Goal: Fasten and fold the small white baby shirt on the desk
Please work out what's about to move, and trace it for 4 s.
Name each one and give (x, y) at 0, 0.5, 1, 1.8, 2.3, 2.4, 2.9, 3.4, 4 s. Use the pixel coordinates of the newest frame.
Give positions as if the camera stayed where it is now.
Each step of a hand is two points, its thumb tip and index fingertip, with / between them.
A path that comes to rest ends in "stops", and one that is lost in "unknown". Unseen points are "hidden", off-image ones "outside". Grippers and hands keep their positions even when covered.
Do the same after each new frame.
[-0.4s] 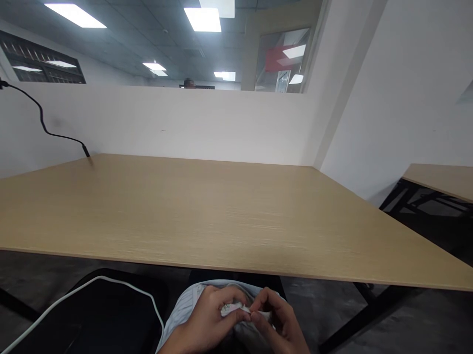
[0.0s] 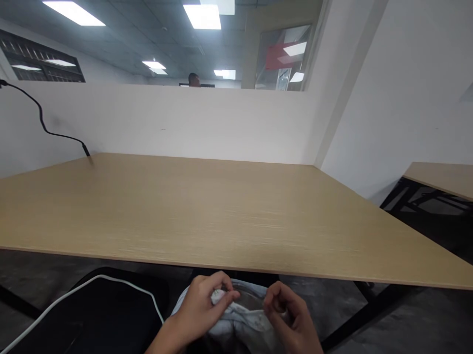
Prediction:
left hand: (236, 291)/(231, 298) (238, 338)/(241, 330) (233, 307)/(240, 313) (237, 308)/(239, 309) (240, 319)/(240, 313) (243, 318)/(242, 312) (243, 319)/(241, 311) (246, 321)/(239, 314) (241, 313)/(233, 321)
right hand: (265, 301)/(267, 311) (241, 341)/(244, 325) (251, 327)/(244, 317) (260, 315)/(251, 308) (252, 316)/(251, 305) (252, 316)/(250, 306) (250, 328)/(248, 315) (255, 322)/(250, 318) (246, 325)/(241, 328)

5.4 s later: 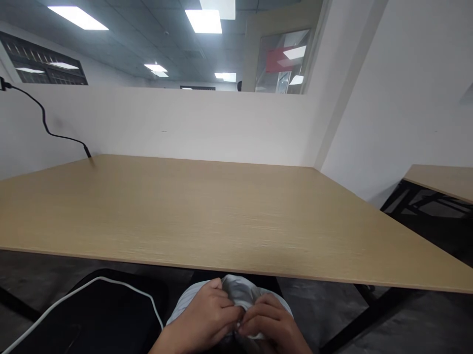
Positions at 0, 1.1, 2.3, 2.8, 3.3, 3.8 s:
small white patterned baby shirt: (244, 307) (246, 315) (245, 311) (239, 314) (234, 315) (233, 316)
left hand: (241, 317)/(233, 327) (243, 316)/(240, 315) (250, 334)/(241, 326) (209, 311)/(217, 283) (218, 308)/(223, 295) (210, 315)/(206, 296)
right hand: (248, 334)/(239, 342) (250, 315)/(247, 316) (250, 338)/(249, 338) (272, 287)/(259, 285) (256, 304)/(251, 297) (261, 307)/(258, 304)

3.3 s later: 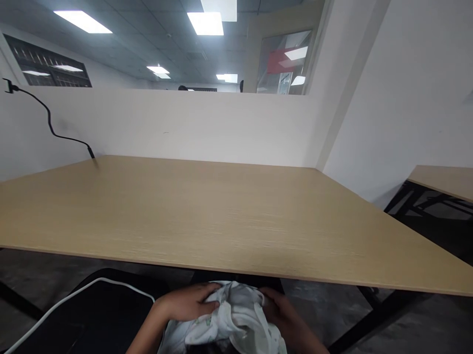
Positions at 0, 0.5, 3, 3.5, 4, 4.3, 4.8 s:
small white patterned baby shirt: (236, 317) (235, 317) hidden hidden (262, 247) (239, 227) (236, 228)
left hand: (220, 309)/(225, 296) (212, 316)/(208, 297) unknown
right hand: (258, 305)/(253, 298) (264, 308)/(260, 305) unknown

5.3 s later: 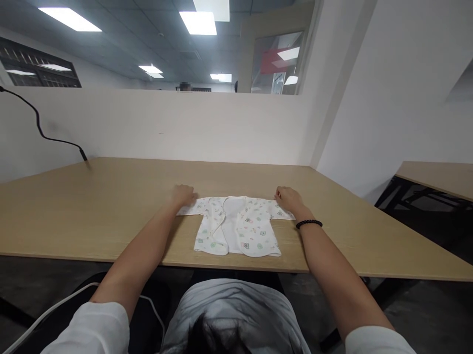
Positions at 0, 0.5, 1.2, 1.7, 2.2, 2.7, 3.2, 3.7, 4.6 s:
left hand: (197, 197)/(191, 197) (229, 214)/(221, 216) (233, 199)/(229, 203) (234, 205)/(232, 207) stops
right hand: (277, 196)/(277, 198) (235, 217)/(243, 217) (250, 205)/(251, 206) (237, 199)/(240, 202) (236, 201)/(237, 205) (237, 206)/(236, 206) stops

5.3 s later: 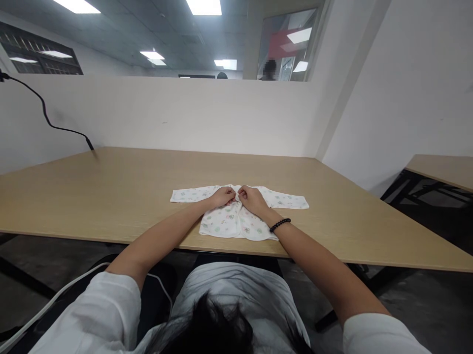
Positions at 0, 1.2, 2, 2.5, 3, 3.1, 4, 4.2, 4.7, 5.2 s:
left hand: (239, 194)/(236, 199) (236, 199)/(234, 199) (237, 201)/(234, 200) (236, 200)/(233, 201) (233, 196)/(233, 195) (231, 195)/(234, 193) (236, 197)/(230, 183) (232, 196)/(228, 186) (226, 195)/(225, 187) (233, 196)/(232, 201)
right hand: (241, 197)/(238, 196) (240, 199)/(238, 196) (237, 198)/(239, 201) (236, 194)/(239, 199) (239, 195)/(240, 197) (241, 197)/(240, 196) (231, 206)/(237, 192) stops

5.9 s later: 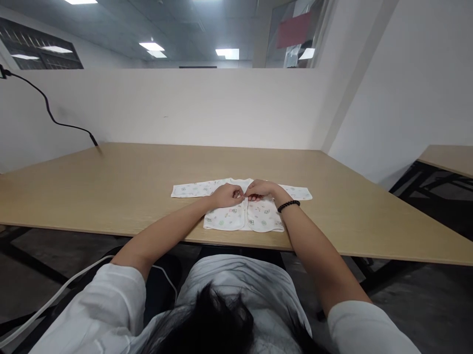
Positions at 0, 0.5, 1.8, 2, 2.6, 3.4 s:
left hand: (243, 199)/(242, 198) (243, 198)/(240, 200) (238, 200)/(236, 200) (238, 200)/(236, 200) (241, 199)/(241, 198) (243, 212)/(238, 208)
right hand: (244, 200)/(249, 200) (243, 200)/(246, 199) (245, 198)/(245, 198) (245, 199)/(245, 198) (240, 204)/(251, 201) (247, 210)/(249, 208)

